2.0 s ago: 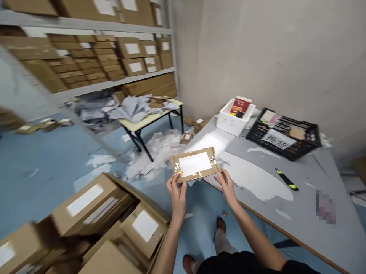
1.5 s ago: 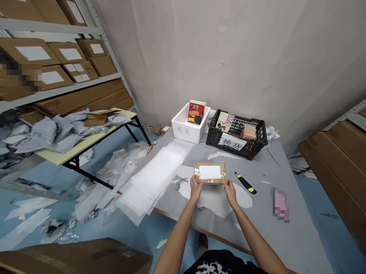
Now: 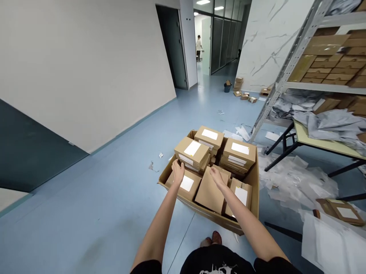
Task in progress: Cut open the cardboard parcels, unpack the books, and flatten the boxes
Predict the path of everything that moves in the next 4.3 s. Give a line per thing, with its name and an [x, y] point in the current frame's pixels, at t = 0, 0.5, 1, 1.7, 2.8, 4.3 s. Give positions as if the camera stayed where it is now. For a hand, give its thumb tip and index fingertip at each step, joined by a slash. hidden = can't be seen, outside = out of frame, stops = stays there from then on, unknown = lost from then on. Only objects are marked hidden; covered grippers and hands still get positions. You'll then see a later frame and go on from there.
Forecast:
long taped cardboard parcel: [192, 153] [189, 150] [182, 144] [285, 181] outside outside
left hand: [182, 163]/[179, 159] [172, 148]/[173, 147] [164, 138]/[167, 139] [256, 171]/[259, 152] outside unknown
right hand: [209, 168]/[208, 167] [194, 160]/[198, 157] [193, 153]/[196, 151] [321, 236]/[346, 237] outside [218, 189]/[222, 188]

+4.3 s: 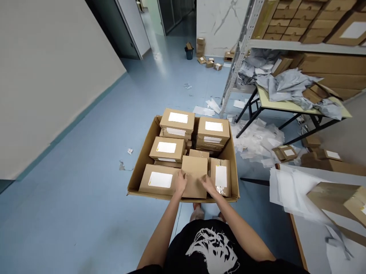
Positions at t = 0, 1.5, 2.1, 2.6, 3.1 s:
small taped cardboard parcel: [358, 204] [358, 204] [358, 204] [358, 204] outside
large squarish cardboard parcel: [194, 177] outside outside outside outside
right hand: [200, 179]/[204, 175] outside outside outside outside

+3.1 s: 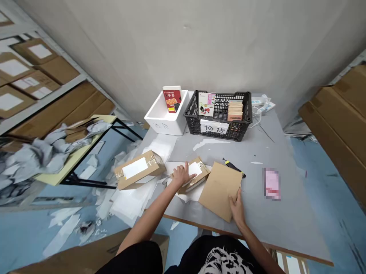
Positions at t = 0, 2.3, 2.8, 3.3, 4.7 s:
small taped cardboard parcel: [193, 175] [171, 178] stops
large squarish cardboard parcel: [221, 190] [204, 168] [211, 164] [209, 164] [209, 178]
left hand: [196, 173]/[186, 162] [181, 159]/[189, 159] [197, 162]/[200, 165] [194, 162]/[195, 163] [223, 195]/[224, 181]
right hand: [231, 196]/[240, 188] [192, 216]/[193, 195] [206, 171]/[206, 155] [211, 164]/[211, 152] unknown

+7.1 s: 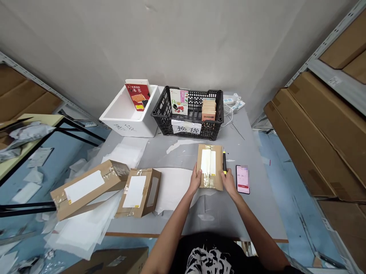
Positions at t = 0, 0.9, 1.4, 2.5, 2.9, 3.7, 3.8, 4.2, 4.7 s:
small taped cardboard parcel: [139, 193] [141, 196] [157, 183] [159, 174] [156, 173] [146, 190] [154, 189] [158, 186] [170, 178]
black and yellow utility knife: [224, 163] [215, 170] stops
left hand: [201, 169]/[197, 162] [131, 196]/[133, 192] [143, 184]/[148, 175] [147, 196]/[155, 182] [137, 189]/[143, 176] [135, 186]/[141, 179] [138, 186]/[145, 178] [146, 189]/[153, 183] [159, 180]/[163, 171]
right hand: [222, 171]/[223, 170] [152, 197]/[157, 192] [161, 189]/[167, 182] [183, 181]/[176, 174] [175, 183]/[171, 177] [169, 183]/[167, 179] [169, 181]/[167, 180] [175, 186]/[173, 182] [175, 181]/[184, 172]

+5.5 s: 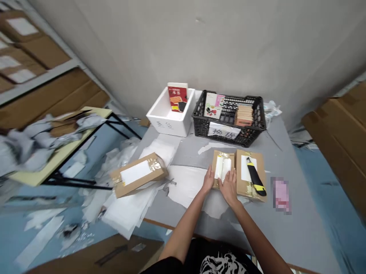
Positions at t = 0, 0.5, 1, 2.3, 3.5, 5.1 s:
long taped cardboard parcel: [138, 174] [142, 176] [171, 169] [185, 167] [178, 158] [189, 185]
left hand: [213, 169]/[210, 163] [113, 181]/[108, 181] unknown
right hand: [219, 178]/[227, 169] [166, 177]/[171, 170] [177, 151]/[180, 150] [193, 169]/[194, 164] [194, 179]/[189, 168] [193, 182]/[196, 177]

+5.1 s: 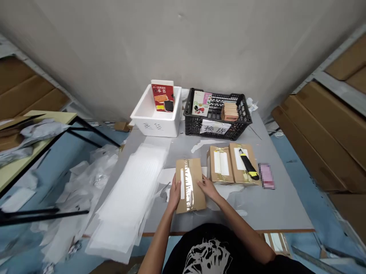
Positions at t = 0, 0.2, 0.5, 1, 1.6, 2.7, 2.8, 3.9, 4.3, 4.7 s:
long taped cardboard parcel: [190, 185] [189, 184] [192, 179] [192, 180] [191, 195] [191, 189] stops
black and yellow utility knife: [248, 164] [248, 164] [250, 162] [243, 157] [239, 167] [207, 167] [207, 167] [211, 170] [212, 171] [216, 173]
left hand: [181, 180]/[177, 173] [180, 179]/[173, 171] [198, 179]/[183, 170] [206, 180]/[188, 170] [199, 207]/[194, 187] [200, 203]/[196, 184] stops
right hand: [196, 181]/[197, 175] [213, 181]/[209, 177] [258, 178]/[254, 172] [244, 163]/[245, 156] [240, 165]/[234, 158] [215, 165]/[207, 163] [214, 165]/[207, 163] [222, 167]/[209, 164] [226, 170]/[211, 165] [229, 172]/[213, 167]

